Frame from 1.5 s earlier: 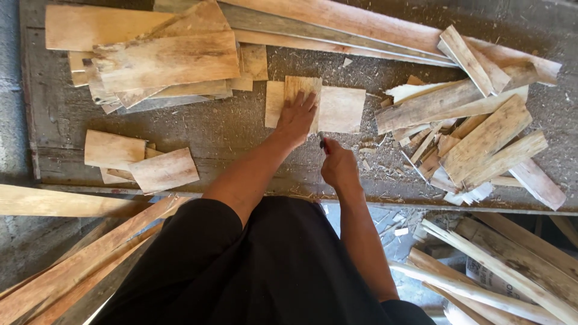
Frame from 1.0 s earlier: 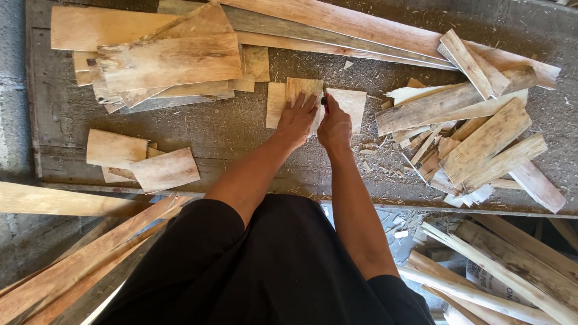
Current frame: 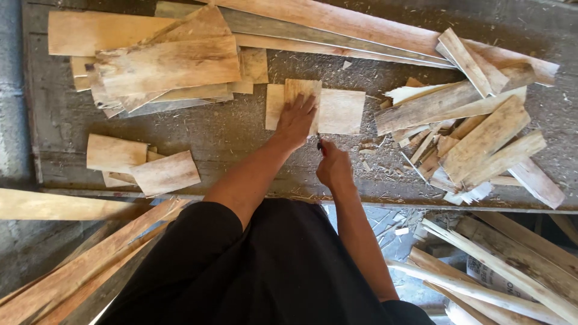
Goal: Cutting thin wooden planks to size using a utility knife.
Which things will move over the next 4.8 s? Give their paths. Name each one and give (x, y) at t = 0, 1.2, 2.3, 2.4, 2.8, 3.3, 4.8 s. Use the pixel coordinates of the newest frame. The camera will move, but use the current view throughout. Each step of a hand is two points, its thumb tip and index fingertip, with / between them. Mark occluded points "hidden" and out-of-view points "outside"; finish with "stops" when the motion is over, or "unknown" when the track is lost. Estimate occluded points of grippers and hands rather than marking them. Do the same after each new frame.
red utility knife: (321, 145) (323, 105) (337, 174) (337, 174) (337, 174) (337, 174) (332, 111)
dark-streaked wooden template piece: (303, 100) (303, 100) (303, 101) (303, 102) (302, 101) (302, 101) (290, 100)
pale rectangular wooden piece: (275, 107) (275, 108) (275, 109) (276, 109) (273, 108) (274, 107) (314, 111)
square wooden offcut: (341, 112) (341, 112) (341, 112) (341, 112) (342, 112) (449, 129) (501, 145)
left hand: (298, 133)/(314, 105) (300, 133)/(315, 104) (301, 128)/(316, 106) (304, 127)/(316, 107) (301, 128)/(314, 105) (303, 133)/(315, 106) (295, 135)/(295, 98)
right hand: (328, 157)/(323, 141) (325, 114)/(325, 100) (353, 156)/(356, 153) (359, 139)/(363, 129) (355, 119)/(356, 120) (447, 146)/(445, 151) (333, 124)/(337, 104)

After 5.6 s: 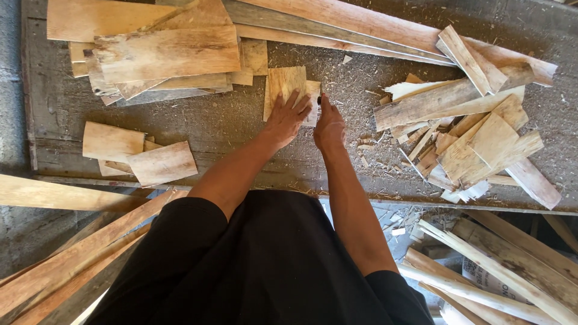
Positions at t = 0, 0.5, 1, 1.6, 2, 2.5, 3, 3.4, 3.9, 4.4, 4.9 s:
red utility knife: (321, 101) (318, 137) (328, 153) (328, 162) (327, 169) stops
dark-streaked wooden template piece: (286, 91) (287, 94) (287, 102) (290, 106) (315, 102) (343, 89) (321, 95) (380, 94) (343, 99) (318, 104) (357, 99)
pale rectangular wooden piece: (311, 100) (311, 103) (310, 107) (312, 102) (281, 109) (295, 100) (295, 106) (295, 106) (299, 107) (292, 100) (300, 105)
left hand: (297, 125)/(311, 105) (295, 124)/(309, 108) (277, 120)/(278, 104) (262, 122)/(264, 110) (269, 115)/(261, 104) (293, 125)/(294, 125) (273, 125)/(273, 122) (272, 127)/(273, 126) (283, 127)/(279, 129) (287, 120)/(283, 120) (310, 135)/(302, 125)
right hand: (324, 122)/(323, 96) (325, 155)/(320, 135) (333, 153)/(342, 147) (295, 120)/(301, 126) (322, 113)/(323, 118) (344, 108)/(346, 106) (330, 111)/(333, 107) (382, 113)/(386, 109) (348, 118)/(349, 112) (332, 117)/(333, 113) (360, 118)/(363, 115)

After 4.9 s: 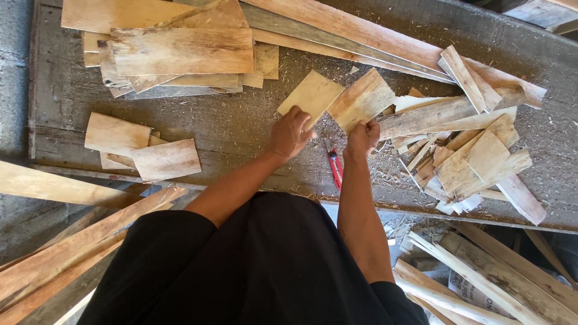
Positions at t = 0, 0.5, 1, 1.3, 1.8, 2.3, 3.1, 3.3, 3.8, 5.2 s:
dark-streaked wooden template piece: (361, 101) (368, 104) (314, 95) stops
left hand: (314, 132)/(307, 121) (289, 116)/(279, 104) (282, 109)/(285, 108) (289, 113)/(287, 112) (289, 120)/(287, 107) (292, 111)/(287, 111) (289, 112)/(287, 108) (289, 111)/(288, 109) (287, 109)/(289, 109) (289, 89)/(293, 87)
right hand: (362, 120)/(365, 117) (369, 122)/(372, 122) (325, 107)/(327, 105) (322, 108)/(323, 107) (321, 108)/(325, 107) (320, 107)/(324, 106) (319, 110)/(327, 108) (317, 115)/(335, 108) (319, 115)/(328, 97) (309, 121)/(328, 96)

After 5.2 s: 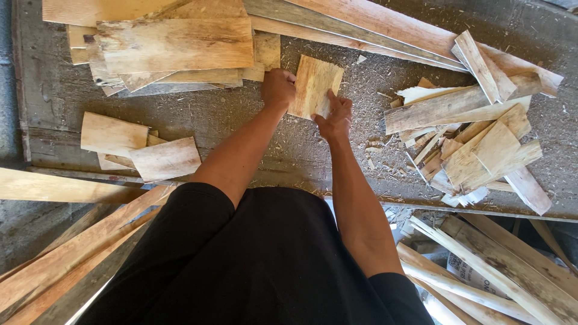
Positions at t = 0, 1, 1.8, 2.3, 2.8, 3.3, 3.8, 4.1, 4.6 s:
red utility knife: hidden (338, 153) (351, 142) (347, 111) (341, 107) (341, 106) (354, 112) (342, 96) (337, 85)
left hand: (289, 83)/(293, 80) (308, 112)/(306, 93) (311, 118)/(322, 77) (313, 121)/(324, 73) (313, 120)/(324, 74) (313, 120)/(323, 73) (313, 121)/(329, 70) (311, 116)/(328, 74) (308, 114)/(329, 73)
right hand: (311, 118)/(330, 91) (326, 115)/(339, 92) (343, 151)/(349, 149) (330, 125)/(334, 109) (329, 122)/(330, 108) (330, 122)/(330, 109) (337, 123)/(342, 112) (341, 106)/(340, 95) (332, 99)/(343, 78)

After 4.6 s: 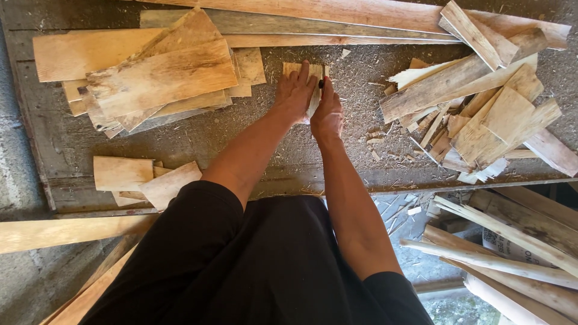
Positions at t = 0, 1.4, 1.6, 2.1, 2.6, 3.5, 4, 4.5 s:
red utility knife: (322, 84) (320, 106) (320, 112) (319, 123) (318, 132) (326, 86) (323, 81) (321, 96)
right hand: (321, 98)/(329, 76) (327, 125)/(324, 103) (325, 131)/(322, 108) (322, 145)/(324, 119) (322, 155)/(323, 129) (328, 99)/(330, 79) (324, 101)/(329, 76) (328, 119)/(322, 96)

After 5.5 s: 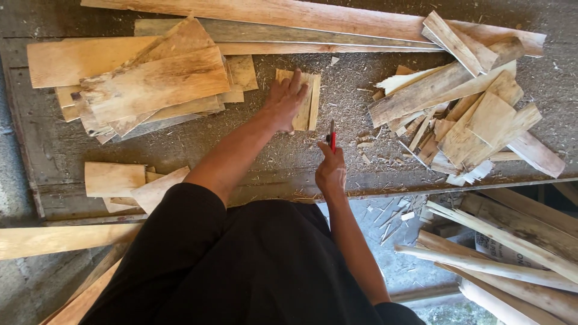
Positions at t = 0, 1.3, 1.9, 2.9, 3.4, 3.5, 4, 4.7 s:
red utility knife: (332, 140) (376, 146) stops
dark-streaked wooden template piece: (294, 100) (256, 162) (256, 162) (256, 149) (260, 150) (244, 149) (165, 145) (165, 145)
pale rectangular wooden piece: hidden (287, 105) (282, 98) (164, 170) (125, 172) stops
left hand: (289, 139)/(305, 82) outside outside (182, 181)/(179, 177) (149, 198)/(160, 200) (154, 203)/(169, 205) (171, 199)/(182, 200) (230, 190)/(230, 190)
right hand: (327, 159)/(320, 143) (320, 136)/(341, 121) (287, 118)/(309, 102) (257, 155)/(261, 119) (270, 133)/(271, 124) (257, 137)/(260, 132) (344, 137)/(349, 119) (433, 144)/(477, 148)

